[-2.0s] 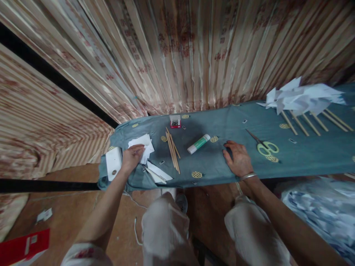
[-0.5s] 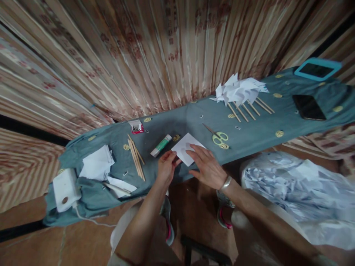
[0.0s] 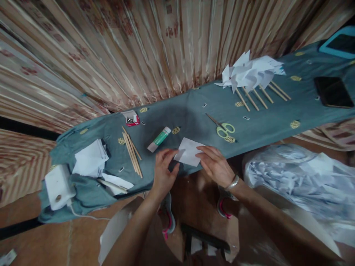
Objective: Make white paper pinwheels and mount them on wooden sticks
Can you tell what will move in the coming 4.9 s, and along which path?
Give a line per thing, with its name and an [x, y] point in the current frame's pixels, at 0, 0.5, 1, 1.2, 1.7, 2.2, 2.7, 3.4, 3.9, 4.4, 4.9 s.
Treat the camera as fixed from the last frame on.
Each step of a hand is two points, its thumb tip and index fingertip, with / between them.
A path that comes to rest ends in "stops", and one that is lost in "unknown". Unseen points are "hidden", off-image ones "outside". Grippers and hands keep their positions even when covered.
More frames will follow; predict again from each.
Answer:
white paper square: [190, 152] [188, 147] [187, 144] [186, 144] [186, 144] [187, 144] [188, 145] [190, 145] [188, 148] [189, 148] [192, 151]
left hand: [178, 163]/[179, 152] [183, 155]/[185, 155] [189, 161]/[193, 149] [192, 165]/[195, 150] [193, 166]/[192, 151] [195, 167]/[193, 151] [194, 167]/[192, 151] [194, 166]/[193, 152] [181, 174]/[183, 160] [180, 159]/[177, 144] [181, 155]/[188, 155]
right hand: [201, 160]/[194, 157] [195, 150]/[194, 150] [193, 143]/[195, 147] [193, 142]/[194, 146] [192, 142]/[194, 145] [192, 143]/[194, 144] [202, 147]/[202, 139] [206, 145]/[204, 138] [206, 147]/[202, 138] [198, 153]/[198, 144] [198, 161]/[195, 156]

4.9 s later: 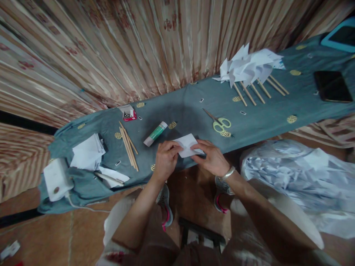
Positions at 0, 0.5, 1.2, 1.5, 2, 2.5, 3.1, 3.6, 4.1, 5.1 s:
left hand: [176, 149]/[184, 149] [183, 155]/[187, 150] [179, 155]/[180, 154] [176, 152]/[177, 149] [186, 159]/[189, 147] [189, 162]/[189, 148] [186, 167]/[185, 151] [172, 174]/[173, 160] [173, 162]/[169, 148] [179, 144]/[177, 149]
right hand: [193, 155]/[191, 150] [204, 156]/[190, 148] [195, 148]/[195, 151] [192, 146]/[195, 148] [191, 144]/[194, 147] [192, 144]/[194, 147] [195, 145]/[196, 143] [204, 142]/[200, 141] [197, 150]/[194, 149] [222, 129]/[220, 123]

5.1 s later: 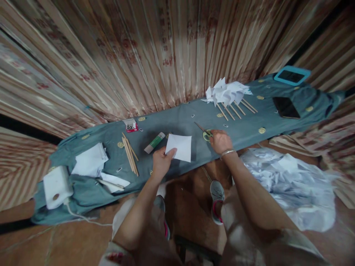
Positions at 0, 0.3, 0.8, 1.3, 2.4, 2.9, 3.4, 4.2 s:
white paper square: [179, 147] [182, 145] [157, 135] [153, 137] [157, 135] stops
green-handled scissors: [205, 132] [203, 134] [185, 149] [177, 156] [177, 151] stops
left hand: [175, 149]/[174, 155] [177, 147]/[175, 150] [156, 140]/[156, 140] [150, 139]/[151, 138] [154, 137]/[155, 138] stops
right hand: [211, 138]/[209, 134] [205, 139]/[204, 136] [183, 149]/[181, 149] [176, 162]/[171, 159] [178, 154]/[172, 156] [178, 154]/[172, 156] [178, 155]/[172, 155] [178, 157]/[173, 157]

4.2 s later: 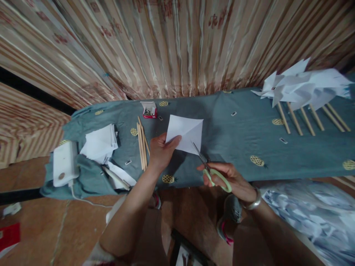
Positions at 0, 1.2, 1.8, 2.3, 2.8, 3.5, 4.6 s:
white paper square: [185, 134] [188, 137] [189, 137] [189, 137] [181, 134] [207, 154] [183, 134]
green-handled scissors: [209, 168] [208, 168] [208, 167] [208, 167] [226, 173] [232, 146] [207, 173]
left hand: [181, 137]/[180, 136] [184, 139]/[183, 138] [186, 140]/[185, 139] [186, 140]/[185, 139] [180, 138]/[179, 137] [200, 152]/[200, 150] [187, 140]/[184, 139]
right hand: [210, 179]/[198, 170] [206, 180]/[197, 170] [205, 179]/[198, 171] [206, 178]/[199, 170] [230, 182]/[215, 176] [220, 156]/[220, 145] [205, 186]/[197, 176]

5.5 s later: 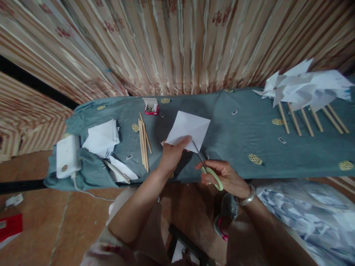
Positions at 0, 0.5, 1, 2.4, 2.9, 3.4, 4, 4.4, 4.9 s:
white paper square: [188, 132] [188, 131] [192, 133] [193, 135] [186, 131] [205, 151] [206, 144] [202, 140] [189, 128]
green-handled scissors: [205, 165] [205, 164] [207, 164] [208, 165] [215, 167] [241, 144] [232, 145] [229, 144] [209, 170]
left hand: [192, 137]/[188, 138] [191, 136]/[188, 138] [194, 140]/[191, 142] [194, 143]/[191, 143] [189, 139]/[186, 138] [204, 157]/[201, 155] [200, 146]/[198, 146] [198, 140]/[195, 138] [185, 130]/[183, 130]
right hand: [200, 177]/[196, 170] [201, 176]/[197, 170] [202, 176]/[199, 170] [201, 176]/[200, 170] [214, 180]/[207, 175] [229, 151]/[226, 144] [217, 155]/[218, 148] [217, 150]/[215, 147] [204, 183]/[198, 175]

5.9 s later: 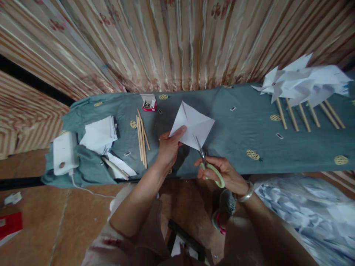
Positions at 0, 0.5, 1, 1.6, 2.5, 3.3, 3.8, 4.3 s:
white paper square: [191, 126] [192, 124] [194, 126] [193, 126] [194, 128] [192, 134] [204, 149] [208, 132]
green-handled scissors: [205, 162] [205, 160] [206, 160] [206, 159] [206, 159] [238, 154] [232, 147] [232, 141]
left hand: [188, 127]/[186, 129] [188, 126]/[186, 127] [190, 127]/[188, 128] [190, 127]/[188, 127] [192, 129]/[189, 129] [189, 133]/[187, 130] [202, 141]/[201, 141] [211, 143]/[204, 141]
right hand: [200, 172]/[196, 169] [200, 171]/[196, 167] [199, 171]/[198, 166] [198, 170]/[197, 165] [198, 169]/[198, 165] [230, 163]/[224, 156] [216, 157]/[219, 150] [216, 144]/[218, 140]

